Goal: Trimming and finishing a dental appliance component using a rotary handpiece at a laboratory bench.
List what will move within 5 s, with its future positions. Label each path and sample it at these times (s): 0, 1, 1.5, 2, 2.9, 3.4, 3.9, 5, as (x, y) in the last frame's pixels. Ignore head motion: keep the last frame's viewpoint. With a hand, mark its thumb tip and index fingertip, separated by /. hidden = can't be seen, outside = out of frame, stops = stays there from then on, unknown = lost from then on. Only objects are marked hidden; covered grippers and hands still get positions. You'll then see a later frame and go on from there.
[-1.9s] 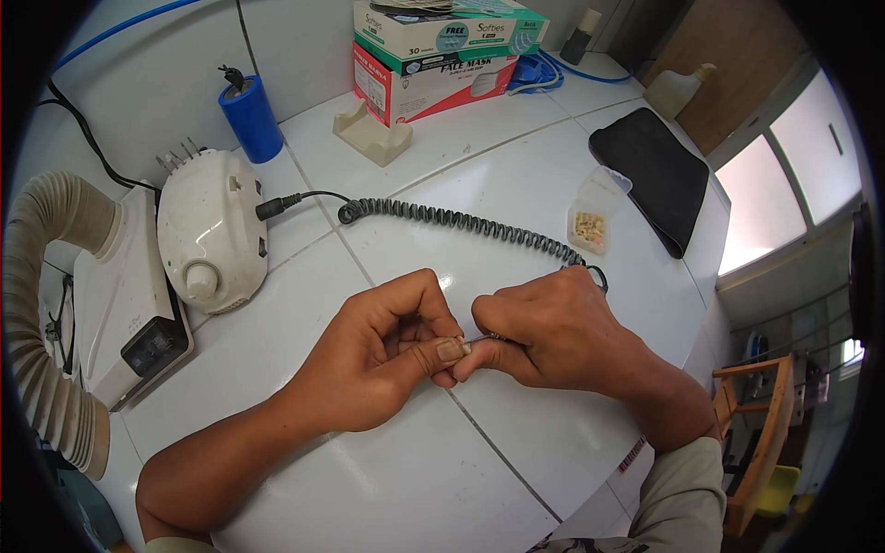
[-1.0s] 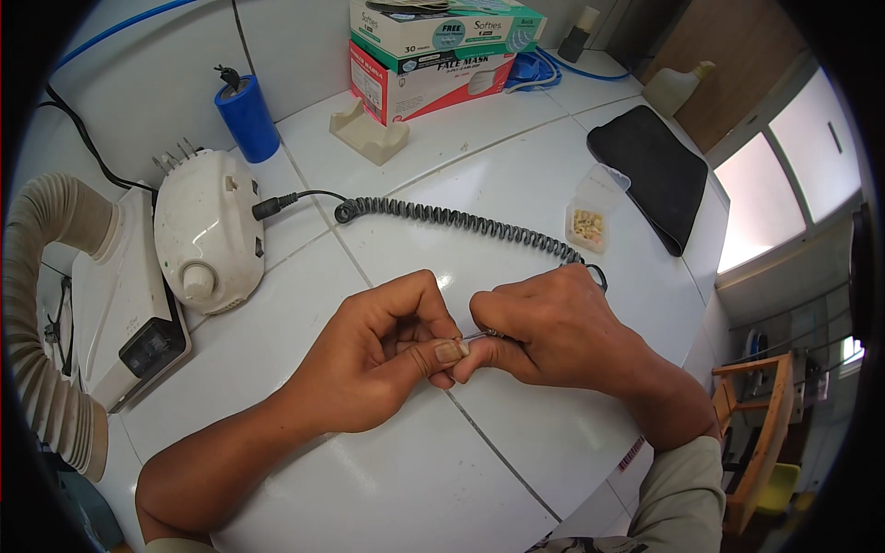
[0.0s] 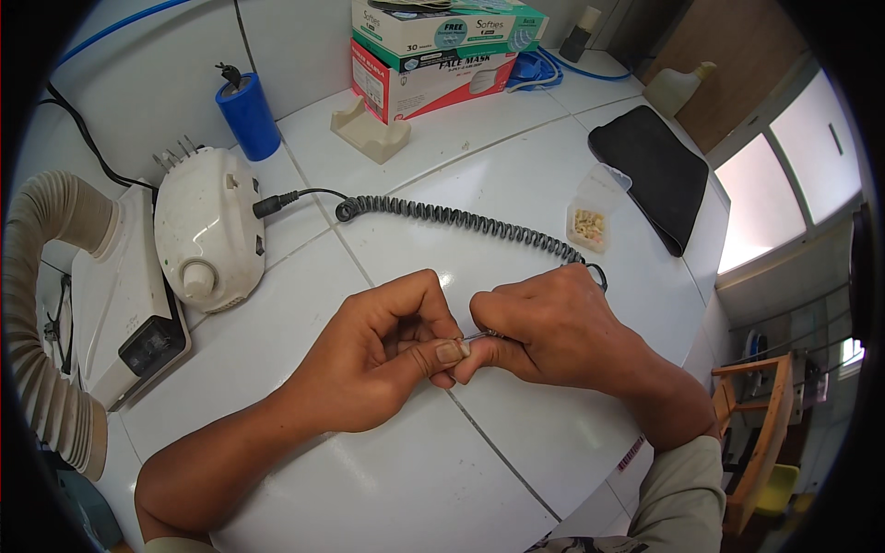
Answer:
black rotary handpiece with coiled cord: (496, 335) (498, 335) (497, 329) (515, 310) (520, 318) (518, 323) (520, 324) (502, 319)
small tooth-colored dental piece: (465, 347) (467, 350) (462, 341) (462, 321) (460, 317) (459, 317) stops
left hand: (462, 345)/(444, 350) (462, 345)/(449, 353) (458, 342)/(442, 343) (454, 323)/(447, 319) (450, 321)/(444, 318) (451, 319)/(440, 317) (450, 318)/(438, 317) (444, 319)/(437, 316)
right hand: (459, 367)/(512, 334) (460, 371)/(511, 334) (457, 364)/(509, 328) (465, 343)/(516, 311) (475, 336)/(485, 309) (479, 332)/(481, 316) (475, 330)/(481, 314) (465, 338)/(496, 316)

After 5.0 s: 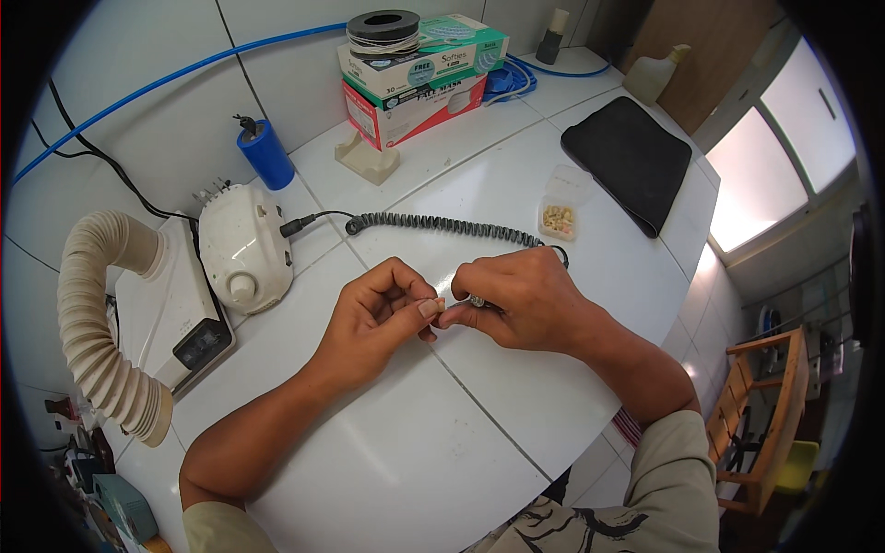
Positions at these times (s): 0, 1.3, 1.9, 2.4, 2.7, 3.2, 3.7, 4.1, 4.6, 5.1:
black rotary handpiece with coiled cord: (481, 301) (486, 320) (489, 310) (484, 313) (482, 315) stops
small tooth-colored dental piece: (440, 304) (453, 322) stops
left hand: (432, 304)/(428, 302) (441, 323)/(449, 309) (446, 327)/(442, 321) (446, 331)/(443, 326) (446, 329)/(445, 325) (445, 333)/(442, 327) (446, 326)/(444, 325) (444, 327)/(443, 326) (444, 330)/(436, 328) (446, 330)/(435, 329)
right hand: (452, 319)/(476, 299) (457, 338)/(485, 314) (455, 349)/(496, 308) (450, 349)/(500, 313) (451, 351)/(487, 311) (448, 347)/(499, 314) (448, 345)/(493, 316) (448, 343)/(494, 315) (449, 350)/(483, 313) (449, 350)/(487, 314)

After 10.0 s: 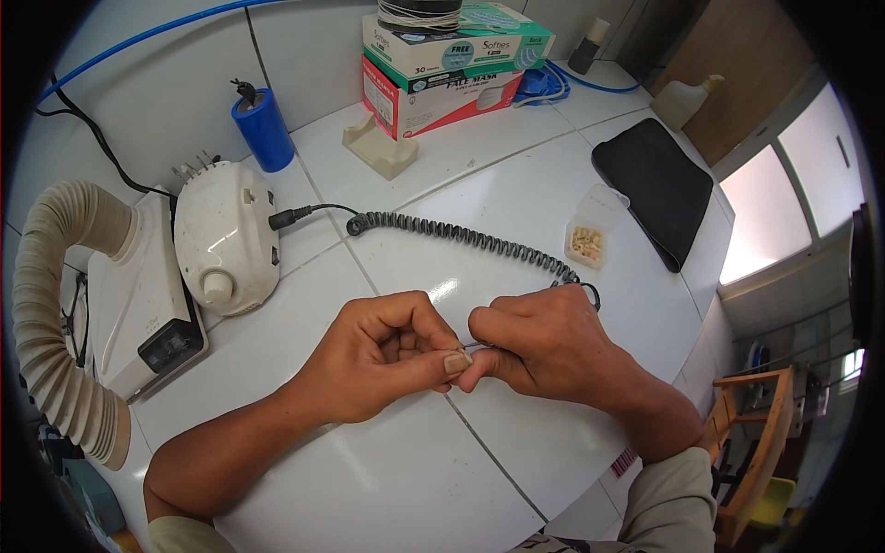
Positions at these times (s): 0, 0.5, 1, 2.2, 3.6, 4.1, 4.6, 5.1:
black rotary handpiece with coiled cord: (491, 346) (491, 345) (491, 345) (489, 347) (489, 347) (486, 348) (487, 347) (511, 322)
small tooth-colored dental piece: (467, 357) (468, 357) (468, 356) (466, 358) (466, 359) (466, 360) (466, 359) (462, 333)
left hand: (455, 358)/(451, 359) (455, 358)/(450, 357) (457, 359)/(448, 360) (456, 358)/(448, 360) (457, 358)/(446, 360) (455, 360)/(444, 359) (457, 360)/(447, 359) (451, 334)/(445, 334)
right hand: (456, 379)/(506, 346) (457, 382)/(503, 346) (456, 383)/(503, 346) (454, 380)/(503, 346) (455, 385)/(495, 343) (455, 384)/(496, 344) (455, 386)/(501, 346) (458, 358)/(495, 314)

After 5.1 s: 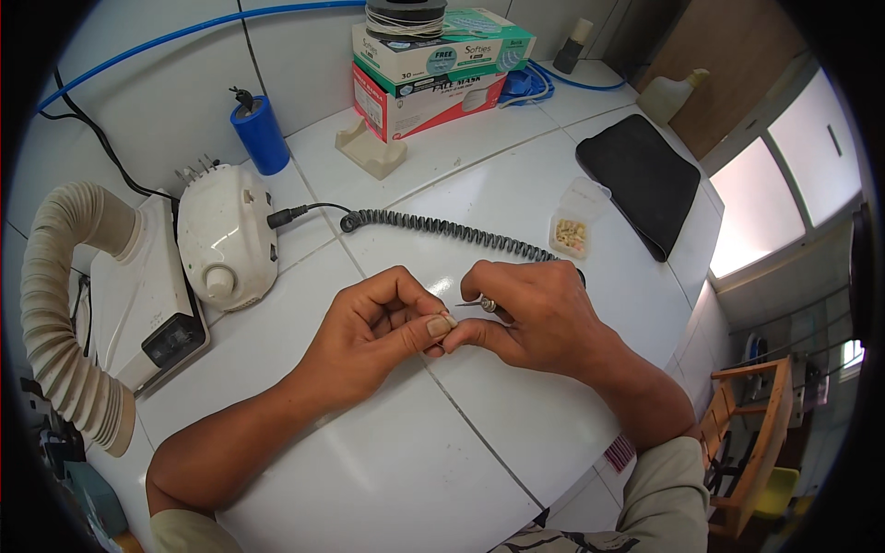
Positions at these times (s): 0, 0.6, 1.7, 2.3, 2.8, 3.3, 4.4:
black rotary handpiece with coiled cord: (498, 308) (491, 259) (489, 282) (510, 300) (509, 304) (509, 301) (498, 310)
small tooth-colored dental piece: (451, 319) (439, 289) (438, 302) (442, 305) (445, 301) (446, 302) (440, 319)
left hand: (441, 320)/(434, 322) (436, 291)/(433, 287) (430, 302)/(432, 294) (434, 306)/(432, 292) (436, 304)/(442, 294) (440, 311)/(451, 287) (432, 314)/(434, 306)
right hand: (448, 344)/(483, 302) (471, 263)/(458, 239) (458, 291)/(465, 255) (464, 314)/(473, 295) (458, 311)/(470, 298) (457, 312)/(475, 300) (446, 351)/(496, 308)

